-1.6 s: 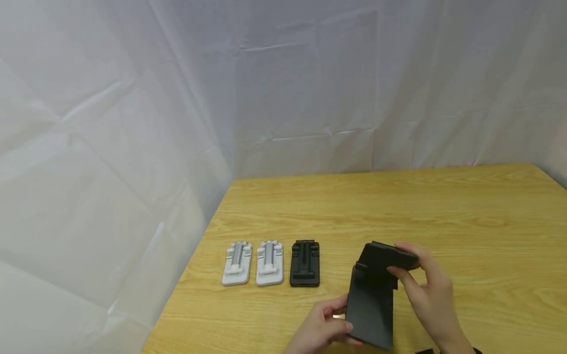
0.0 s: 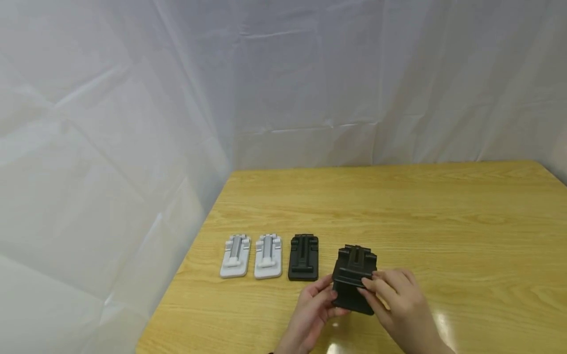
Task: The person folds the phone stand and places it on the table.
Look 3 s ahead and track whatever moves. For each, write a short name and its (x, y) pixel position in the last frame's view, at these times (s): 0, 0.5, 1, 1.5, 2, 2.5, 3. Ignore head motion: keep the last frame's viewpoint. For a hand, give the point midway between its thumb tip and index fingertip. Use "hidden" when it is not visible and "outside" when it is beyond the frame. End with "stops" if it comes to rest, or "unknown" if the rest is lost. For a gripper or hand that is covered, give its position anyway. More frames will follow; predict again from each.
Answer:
black folding phone stand: (355, 278) (361, 273) (362, 281) (361, 280) (347, 281) (338, 261) hidden
left hand: (329, 277) (334, 276) (339, 279) (339, 281) (326, 279) (318, 262) unknown
right hand: (353, 283) (370, 278) (369, 287) (366, 290) (375, 284) (396, 286) unknown

